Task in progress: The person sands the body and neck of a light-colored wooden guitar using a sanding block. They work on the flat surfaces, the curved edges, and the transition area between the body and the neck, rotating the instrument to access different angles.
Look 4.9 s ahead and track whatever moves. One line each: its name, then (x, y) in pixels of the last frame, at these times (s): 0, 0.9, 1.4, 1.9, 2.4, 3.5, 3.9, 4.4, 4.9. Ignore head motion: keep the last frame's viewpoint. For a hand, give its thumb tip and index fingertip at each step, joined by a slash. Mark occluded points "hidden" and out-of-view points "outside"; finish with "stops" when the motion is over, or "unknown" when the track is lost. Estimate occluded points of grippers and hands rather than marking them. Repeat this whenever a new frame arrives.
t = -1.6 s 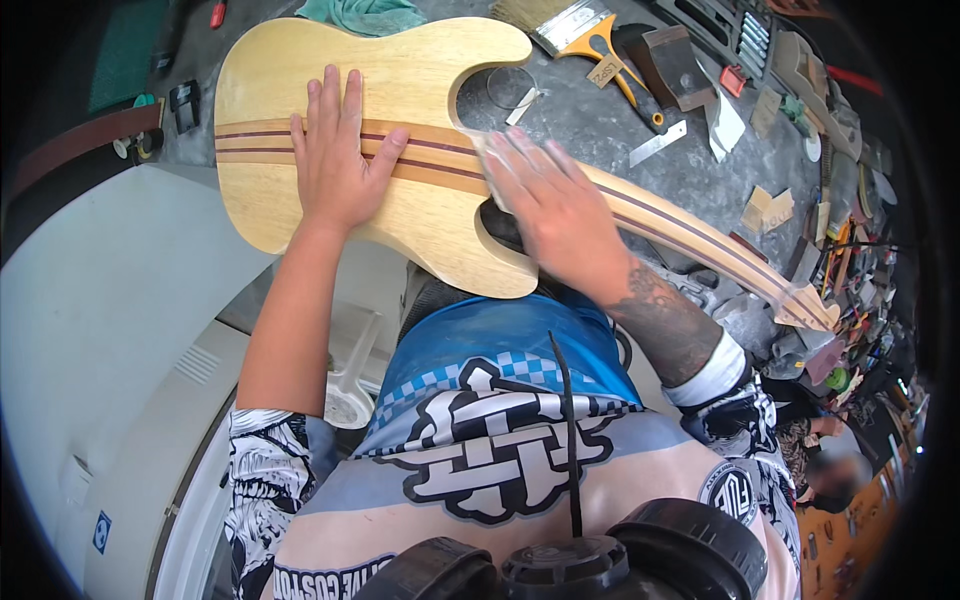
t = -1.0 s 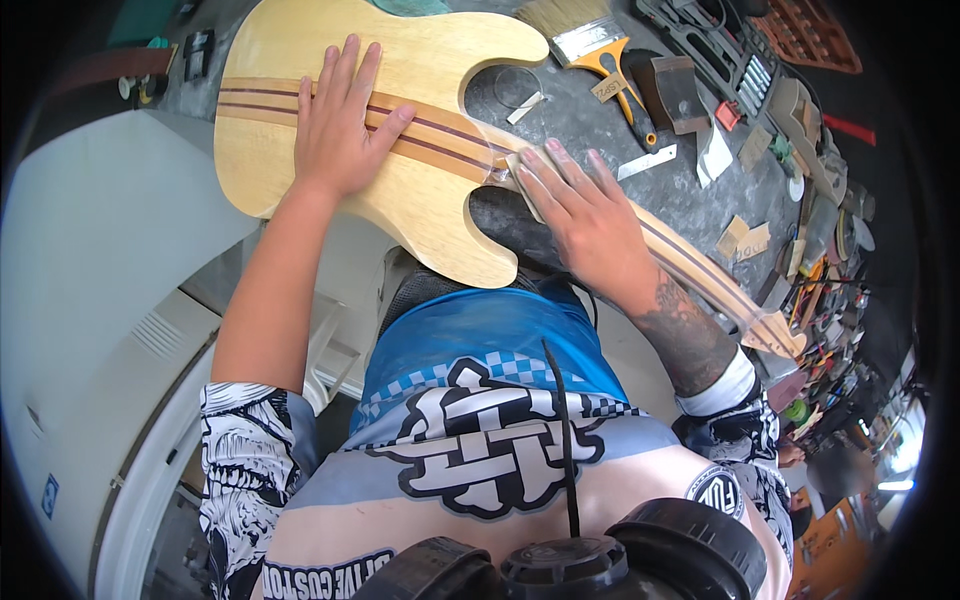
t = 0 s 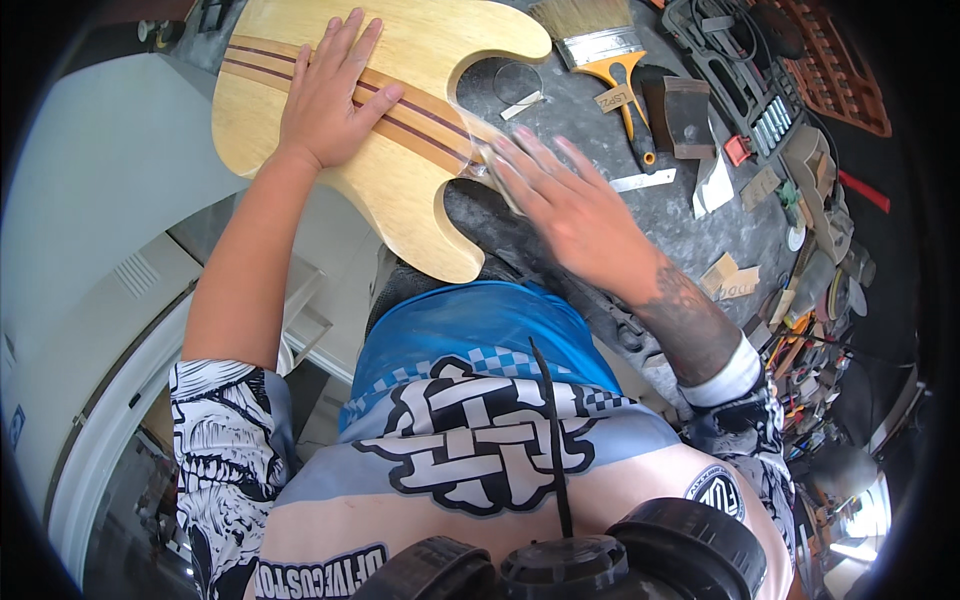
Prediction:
small folded sandpaper pad: (502, 174) (482, 150) (465, 140) (486, 150) (497, 157) (521, 168) (519, 163) (522, 164) (501, 155)
right hand: (546, 210)/(500, 154) (521, 184)/(477, 134) (503, 171)/(453, 116) (514, 179)/(469, 124) (531, 187)/(491, 146) (556, 198)/(514, 161) (550, 194)/(512, 159) (554, 198)/(520, 160) (549, 184)/(499, 145)

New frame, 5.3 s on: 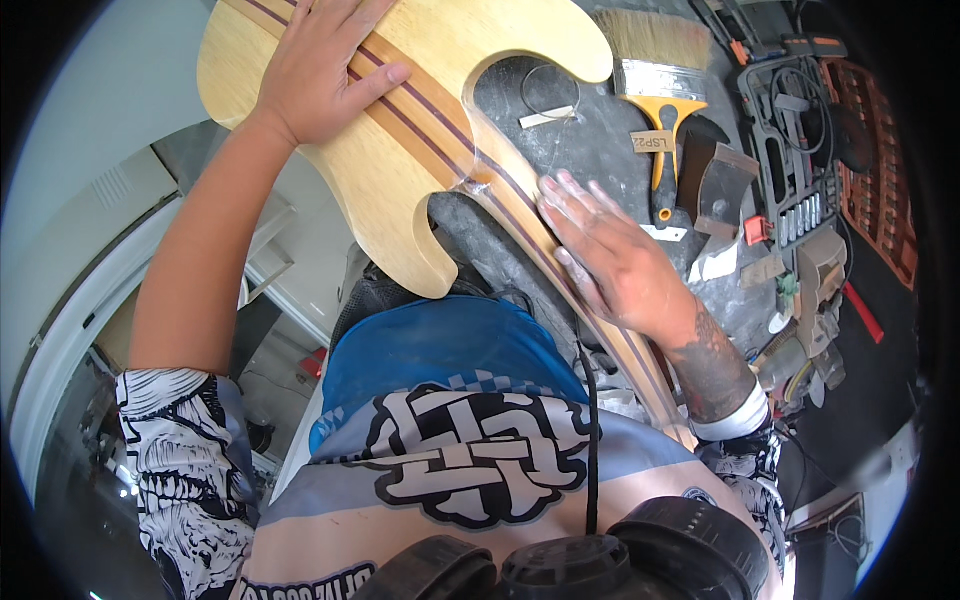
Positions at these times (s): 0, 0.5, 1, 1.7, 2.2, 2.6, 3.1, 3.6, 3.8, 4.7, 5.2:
light wooden guitar with striped neck: (413, 117) (424, 122) (427, 122) (411, 74) (442, 70) (442, 70) (442, 70) (442, 70) (442, 70) (468, 83) (488, 76)
small folded sandpaper pad: (547, 214) (558, 228) (525, 187) (481, 121) (512, 158) (565, 222) (508, 159) (529, 135) (539, 168) (539, 169) (531, 131)
left hand: (406, 75)/outside (427, 55)/outside (426, 39)/outside outside (337, 255)/(324, 222) (376, 280)/(383, 247) (416, 203)/(423, 178) (272, 95)/(270, 81) (200, 78)/(190, 63) outside outside
right hand: (569, 256)/(542, 201) (583, 280)/(550, 225) (557, 237)/(523, 190) (522, 178)/(486, 123) (551, 233)/(513, 163) (564, 279)/(534, 219) (526, 245)/(496, 179) (542, 211)/(514, 160) (549, 237)/(525, 180) (538, 235)/(517, 182) (526, 203)/(512, 148)

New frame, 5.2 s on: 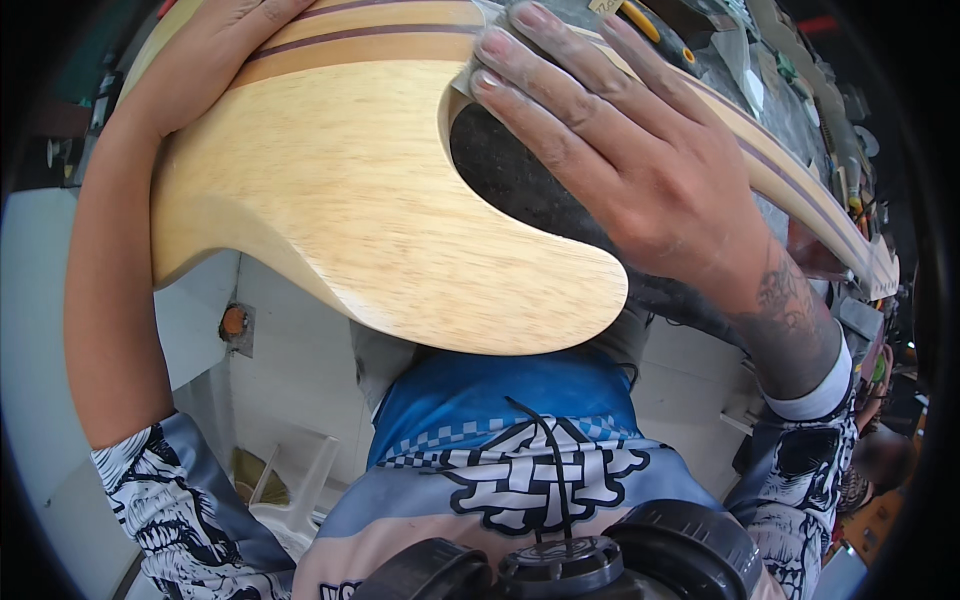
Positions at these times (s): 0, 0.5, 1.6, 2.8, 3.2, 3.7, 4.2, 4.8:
light wooden guitar with striped neck: (398, 72) (428, 63) (413, 65) (407, 62) (406, 59) (399, 60) (393, 61) (397, 75)
small folded sandpaper pad: (492, 54) (563, 75) (589, 62) (529, 57) (584, 82) (524, 53) (514, 45) (568, 80)
left hand: outside outside outside (323, 4)/outside (324, 2)/outside unknown
right hand: (564, 155)/(491, 87) (616, 167)/(566, 105) (647, 154)/(573, 91) (552, 117)/(543, 24) (618, 133)/(606, 46) (571, 115)/(537, 24) (568, 118)/(546, 31) (613, 137)/(581, 41)

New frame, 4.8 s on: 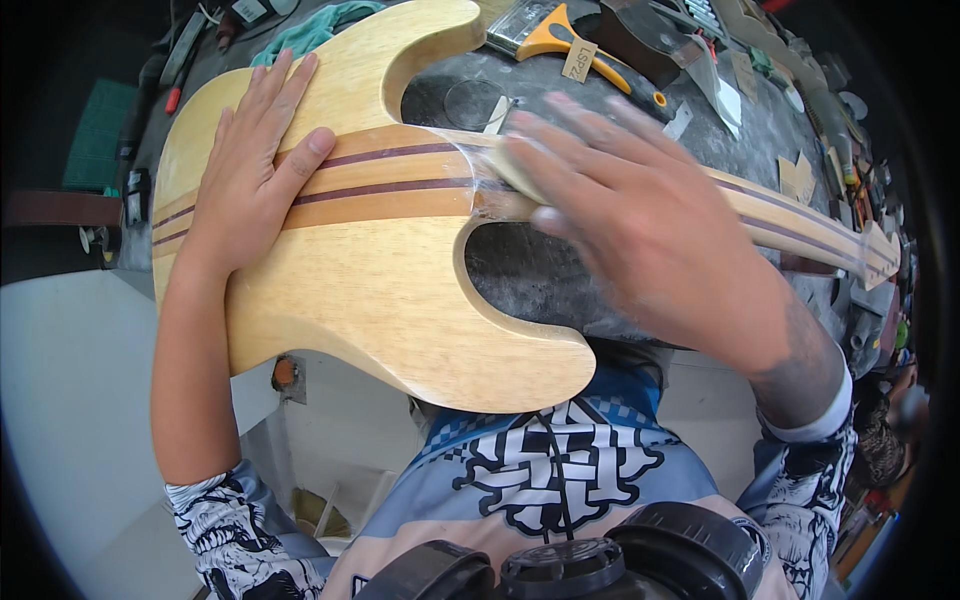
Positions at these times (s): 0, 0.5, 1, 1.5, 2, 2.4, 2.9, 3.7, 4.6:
light wooden guitar with striped neck: (387, 177) (388, 195) (383, 215) (383, 221) (365, 216) (436, 185) (474, 195) (499, 169) (506, 138)
small folded sandpaper pad: (516, 172) (461, 172) (462, 204) (479, 199) (742, 203) (657, 189) (672, 197) (644, 157) (636, 130)
left hand: (329, 136)/(313, 59) (338, 145)/(321, 64) (340, 168)/(317, 78) (340, 179)/(315, 82) (502, 290)/(534, 162) (444, 224)/(479, 113) (476, 223)/(538, 136) (571, 82)/(613, 20) (542, 68)/outside
right hand: (563, 211)/(520, 136) (525, 232)/(457, 150) (557, 253)/(451, 173) (560, 239)/(469, 166) (767, 253)/(744, 197) (688, 237)/(678, 181) (676, 246)/(691, 195) (634, 229)/(641, 167) (679, 234)/(650, 137)

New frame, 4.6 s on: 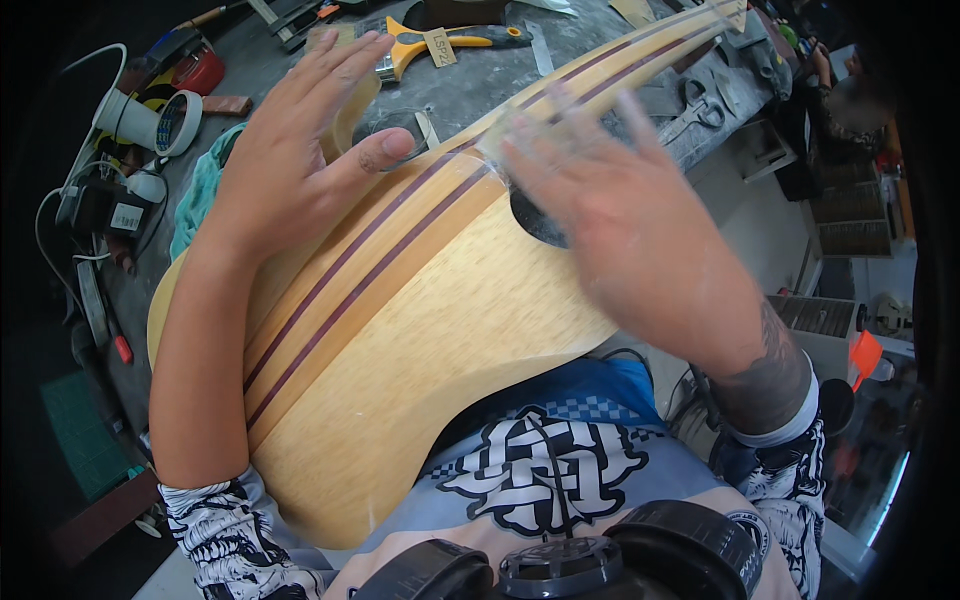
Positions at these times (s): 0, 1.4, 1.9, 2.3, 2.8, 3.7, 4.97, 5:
light wooden guitar with striped neck: (413, 222) (422, 242) (432, 249) (436, 251) (437, 257) (448, 258) (445, 269) (442, 269)
small folded sandpaper pad: (510, 138) (547, 152) (523, 177) (530, 178) (559, 172) (585, 175) (476, 229) (469, 229)
left hand: (396, 140)/(382, 46) (406, 162)/(394, 52) (410, 184)/(397, 61) (416, 189)/(392, 60) (411, 201)/(387, 68) (419, 214)/(391, 74) (430, 204)/(402, 70) (430, 201)/(405, 68)
right hand: (604, 201)/(526, 135) (645, 178)/(555, 159) (583, 174)/(528, 176) (610, 199)/(545, 186) (624, 184)/(569, 175) (626, 201)/(587, 180) (551, 205)/(463, 217) (541, 216)/(451, 229)

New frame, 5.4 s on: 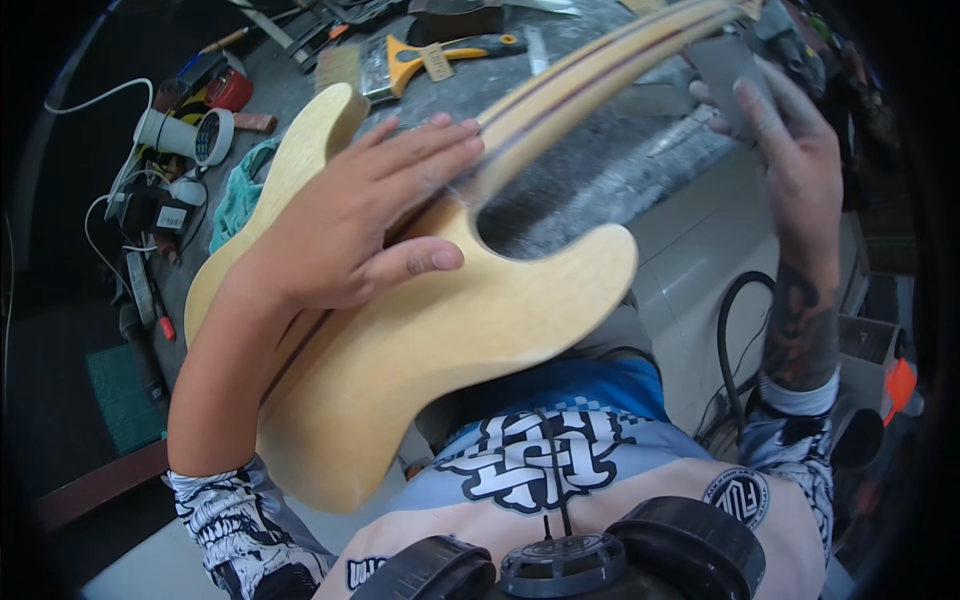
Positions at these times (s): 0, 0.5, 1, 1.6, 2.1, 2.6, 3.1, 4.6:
light wooden guitar with striped neck: (408, 240) (397, 219) (372, 216) hidden hidden (29, 325) (64, 311) hidden
small folded sandpaper pad: (726, 78) (698, 246) (717, 290) (694, 258) (677, 222) (659, 191) (649, 166) hidden
left hand: (461, 263)/(474, 147) (441, 120)/(413, 77) (519, 133)/(468, 97) unknown
right hand: (746, 86)/(724, 52) (697, 248)/(692, 227) (718, 289)/(712, 277) (698, 253)/(687, 239) (679, 219)/(668, 205) (663, 188)/(647, 171) (655, 168)/(636, 147) unknown

